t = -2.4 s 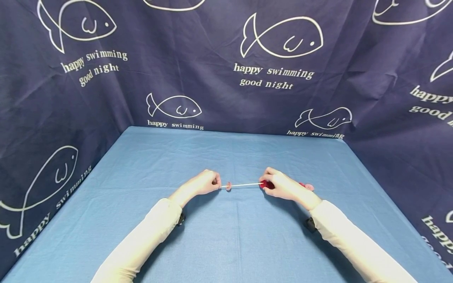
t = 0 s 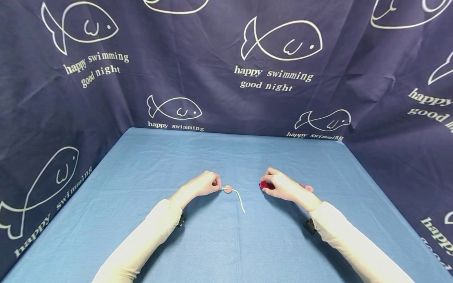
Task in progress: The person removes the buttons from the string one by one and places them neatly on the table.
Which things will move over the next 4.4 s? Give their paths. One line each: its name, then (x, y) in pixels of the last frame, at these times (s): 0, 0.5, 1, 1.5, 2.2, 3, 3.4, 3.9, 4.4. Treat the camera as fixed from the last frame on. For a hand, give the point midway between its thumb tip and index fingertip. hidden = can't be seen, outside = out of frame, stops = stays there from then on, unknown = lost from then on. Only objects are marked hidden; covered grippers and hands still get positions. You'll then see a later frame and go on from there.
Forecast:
right hand: (266, 186) (262, 186) (260, 186) (261, 187) (262, 188) (262, 187) (259, 184) (252, 184) (245, 183)

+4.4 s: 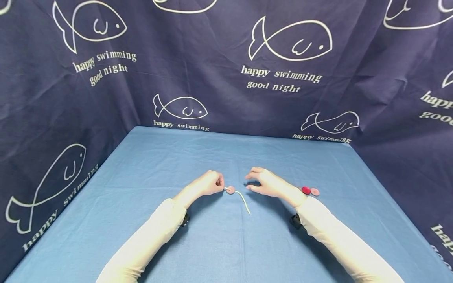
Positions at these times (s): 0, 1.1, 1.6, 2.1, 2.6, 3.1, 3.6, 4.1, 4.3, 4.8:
pale yellow string: (242, 197) (242, 197) (243, 200) (244, 201) (245, 201) (241, 200) (241, 200) (241, 199) (240, 198) (225, 186)
right hand: (250, 184) (238, 186) (232, 189) (231, 192) (232, 194) (231, 193) (231, 190) stops

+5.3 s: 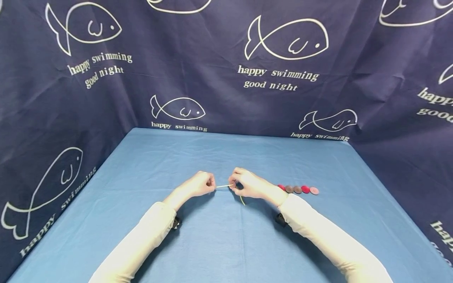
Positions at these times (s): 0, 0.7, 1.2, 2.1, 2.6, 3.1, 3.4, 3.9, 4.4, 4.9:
pink button: (231, 186) (236, 187) (238, 186) (242, 186) (245, 186) (246, 186) (246, 185) (248, 187) (250, 187) (253, 187)
right hand: (236, 189) (239, 188) (242, 187) (246, 186) (248, 187) (250, 188) (250, 187) (252, 188) (254, 188) (256, 188)

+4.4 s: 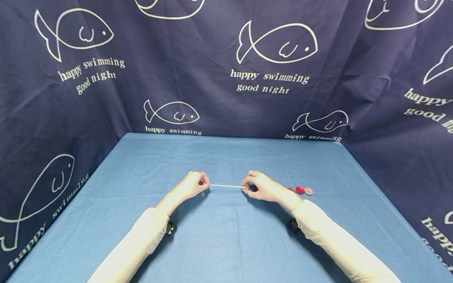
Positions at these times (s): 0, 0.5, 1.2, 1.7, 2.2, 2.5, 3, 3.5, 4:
pale yellow string: (227, 186) (228, 186) (229, 186) (230, 185) (216, 194) (222, 196) stops
right hand: (249, 190) (251, 190) (255, 190) (257, 189) (258, 188) (257, 188) (254, 189) (252, 191) (251, 191)

